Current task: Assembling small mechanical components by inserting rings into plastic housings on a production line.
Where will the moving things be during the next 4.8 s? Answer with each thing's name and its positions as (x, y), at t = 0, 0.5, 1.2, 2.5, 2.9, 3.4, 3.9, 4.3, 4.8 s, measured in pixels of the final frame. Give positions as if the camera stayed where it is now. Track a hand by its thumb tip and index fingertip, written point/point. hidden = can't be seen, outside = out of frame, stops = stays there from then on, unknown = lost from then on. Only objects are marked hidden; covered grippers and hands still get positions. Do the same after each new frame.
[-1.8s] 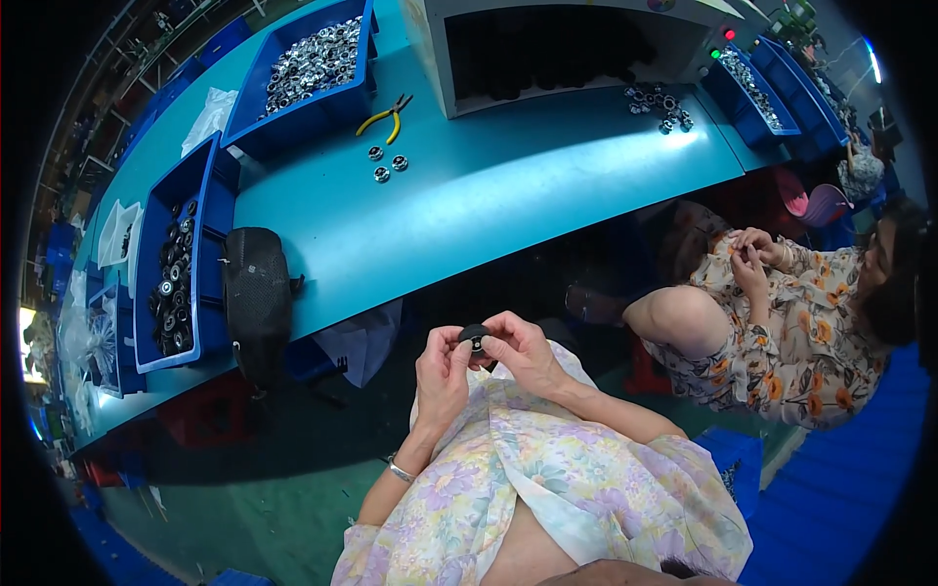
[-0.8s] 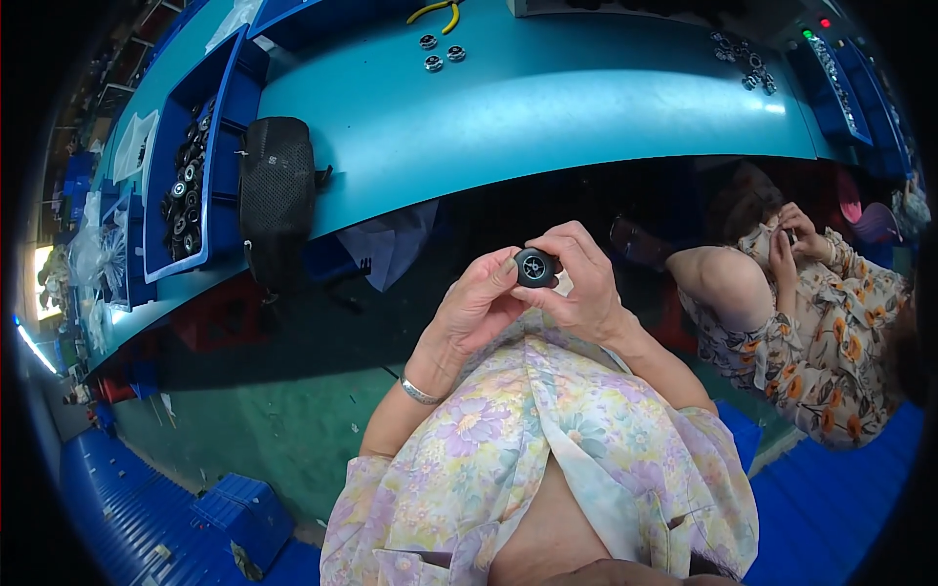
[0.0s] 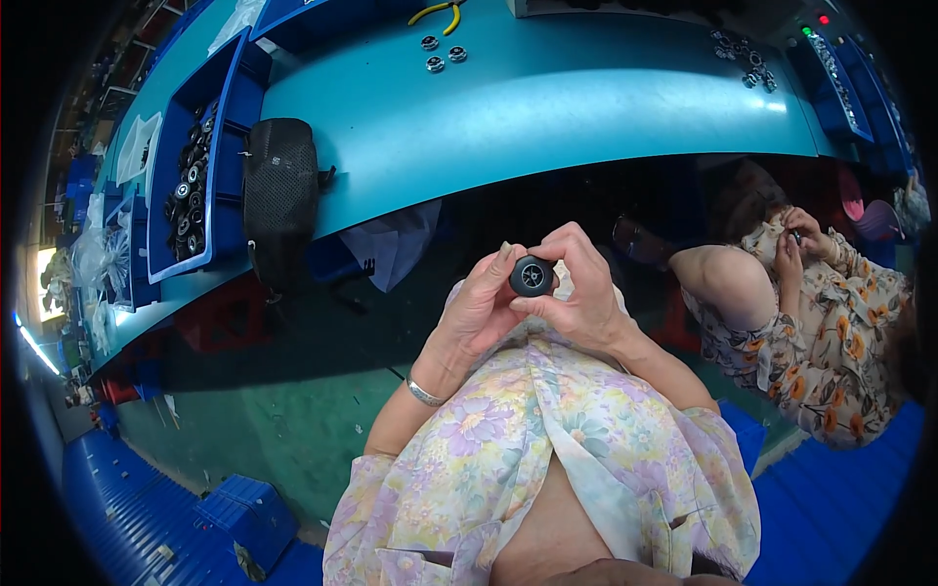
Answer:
left hand: (502, 243)/(535, 254) (503, 249)/(534, 253) (503, 253)/(533, 253) (552, 289)/(531, 256) (548, 289)/(527, 257) (540, 289)/(521, 250) (520, 265)/(515, 238) (522, 267)/(526, 254) (516, 257)/(522, 256)
right hand: (518, 306)/(532, 253) (521, 309)/(530, 254) (516, 315)/(530, 256) (566, 263)/(540, 251) (555, 257)/(542, 266) (550, 252)/(540, 257) (542, 253)/(535, 248) (541, 260)/(535, 248) (541, 264)/(531, 247)

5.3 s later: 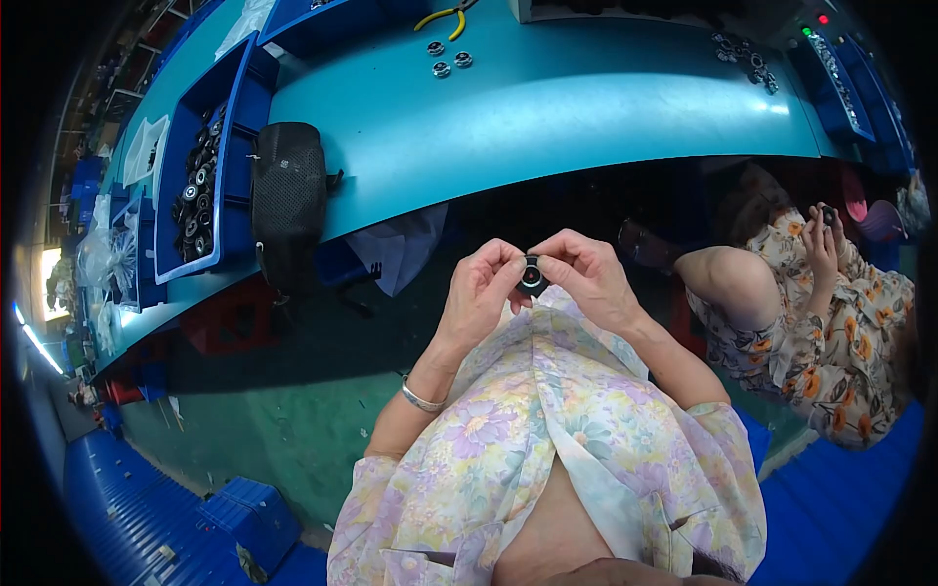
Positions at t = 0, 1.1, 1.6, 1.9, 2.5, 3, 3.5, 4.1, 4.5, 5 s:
black toy wheel with chrome hub: (532, 274) (539, 282) (539, 281) (540, 279) (559, 248) (557, 268) (545, 274) (549, 274) (546, 272) (534, 264)
left hand: (523, 261)/(526, 271) (527, 265)/(526, 283) (526, 265)/(528, 284) (528, 263)/(529, 281) (527, 267)/(514, 248) (572, 292)/(552, 245) (555, 287)/(536, 252) (564, 296)/(538, 261) (563, 291)/(536, 259) (551, 282)/(528, 251)
right hand: (542, 266)/(531, 260) (549, 273)/(536, 265) (549, 272)/(532, 267) (551, 275)/(535, 258) (578, 261)/(546, 238) (591, 263)/(539, 260) (579, 261)/(545, 256) (573, 263)/(555, 271) (572, 259)/(556, 273) (566, 252)/(547, 265)

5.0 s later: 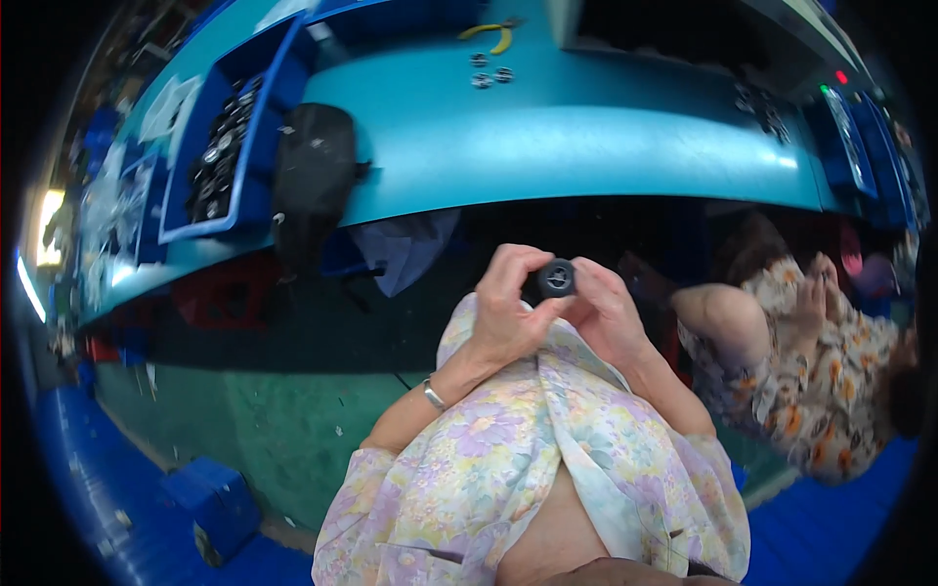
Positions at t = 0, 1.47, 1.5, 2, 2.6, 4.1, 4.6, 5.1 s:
black rubber tire: hidden hidden hidden hidden (630, 41) (560, 259) (560, 267) (551, 247)
left hand: (568, 298)/(553, 265) (540, 218)/(538, 195) (538, 214)/(534, 190) (536, 198)/(529, 173) (535, 196)/(530, 170) (560, 272)/(553, 275) (560, 285)/(550, 282) (555, 263)/(541, 262)
right hand: (587, 271)/(568, 281) (636, 139)/(635, 135) (636, 125)/(636, 120) (620, 52)/(630, 34) (627, 43)/(629, 38) (569, 264)/(562, 260) (574, 265)/(573, 254) (557, 262)/(557, 262)

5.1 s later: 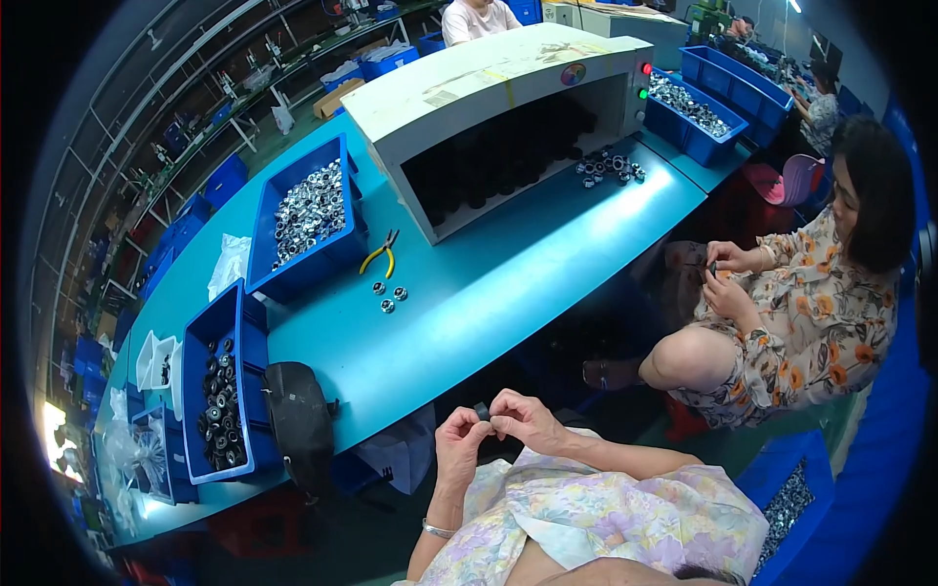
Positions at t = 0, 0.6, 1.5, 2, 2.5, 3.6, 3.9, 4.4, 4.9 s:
black rubber tire: (482, 413) (478, 400) (460, 403) (443, 398) (400, 406) (430, 403) (437, 403) (441, 404) (450, 407)
chrome wheel hub: (400, 293) (400, 293) (400, 293) (400, 293) (400, 293) (431, 402) (442, 407) (447, 409) (452, 411)
left hand: (491, 423)/(481, 427) (485, 416)/(470, 417) (477, 416)/(450, 390) (453, 413)/(435, 385) (393, 413)/(396, 394) (422, 410)/(421, 384) (436, 409)/(439, 388) (452, 413)/(445, 390) (452, 418)/(441, 395)
right hand: (492, 422)/(493, 421) (486, 400)/(492, 408) (475, 386)/(460, 400) (468, 389)/(465, 396) (420, 306)/(407, 290) (446, 407)/(435, 387) (456, 412)/(445, 397) (459, 421)/(447, 404) (458, 416)/(450, 395)

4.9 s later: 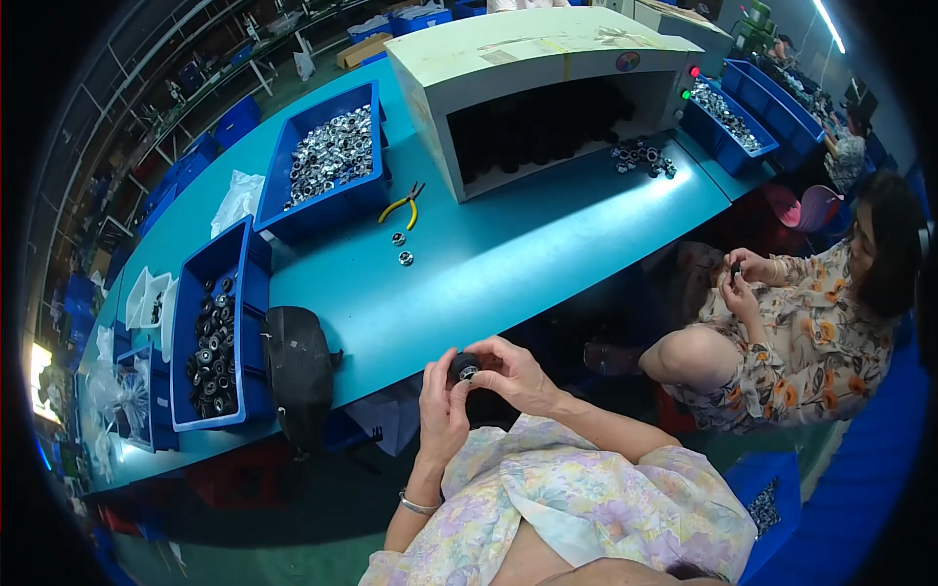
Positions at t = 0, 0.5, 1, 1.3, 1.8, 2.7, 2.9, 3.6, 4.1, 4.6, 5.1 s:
black rubber tire: (465, 368) (466, 376) (469, 367) (474, 375) (479, 372) (473, 374) (474, 377) (476, 377) (482, 391) (487, 389) (492, 391)
chrome wheel hub: (467, 372) (468, 379) (469, 368) (475, 377) (474, 377) (473, 376) (474, 378) (476, 382) (481, 386) (486, 391) (490, 393)
left hand: (466, 380)/(458, 354) (464, 382)/(460, 363) (464, 373)/(462, 356) (473, 379)/(472, 366) (474, 371)/(473, 363) (471, 383)/(464, 371) (474, 385)/(465, 375) (475, 383)/(470, 369) (482, 396)/(477, 388) stops
right hand: (473, 377)/(466, 355) (475, 376)/(471, 364) (476, 367)/(473, 358) (478, 379)/(479, 370) (483, 368)/(486, 365) (482, 376)/(472, 362) (484, 376)/(474, 367) (482, 382)/(478, 365) (489, 390)/(482, 381) (494, 385)/(487, 377) (499, 388)/(494, 379)

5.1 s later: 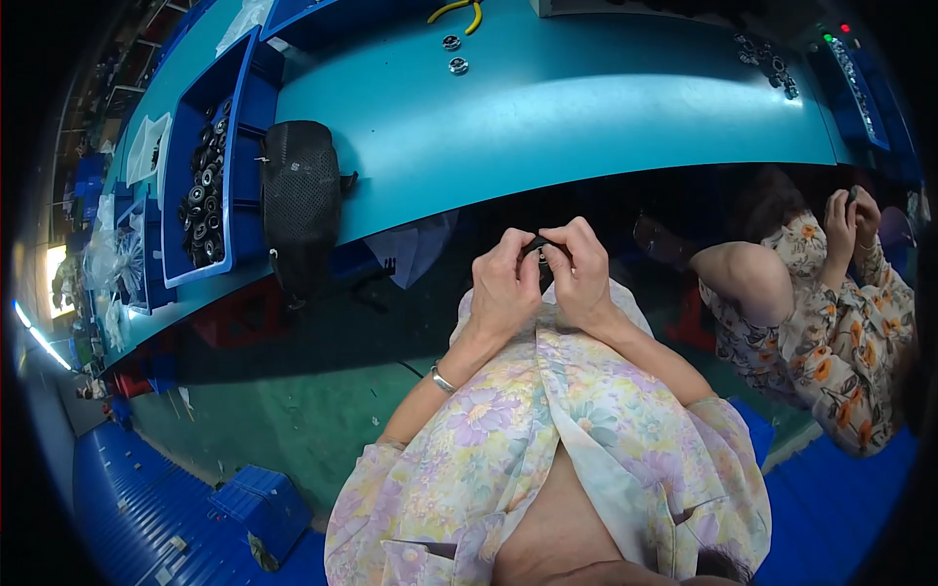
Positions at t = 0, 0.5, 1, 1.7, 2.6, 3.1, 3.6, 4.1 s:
black rubber tire: (541, 251) (538, 255) (536, 243) (523, 267) (529, 267) (547, 237) (554, 251) (546, 243)
chrome wheel hub: (541, 255) (538, 255) (536, 247) (521, 270) (530, 274) (548, 239) (556, 251) (547, 244)
left hand: (532, 252)/(531, 244) (531, 249)/(535, 241) (529, 247)/(527, 234) (515, 264)/(515, 255) (523, 264)/(526, 252) (534, 239)/(538, 214) stops
right hand: (551, 249)/(548, 237) (541, 277)/(533, 230) (544, 253)/(541, 228) (535, 269)/(529, 249) (544, 266)/(542, 254) (560, 241)/(557, 224) (545, 282)/(551, 230) (558, 247)/(553, 230)

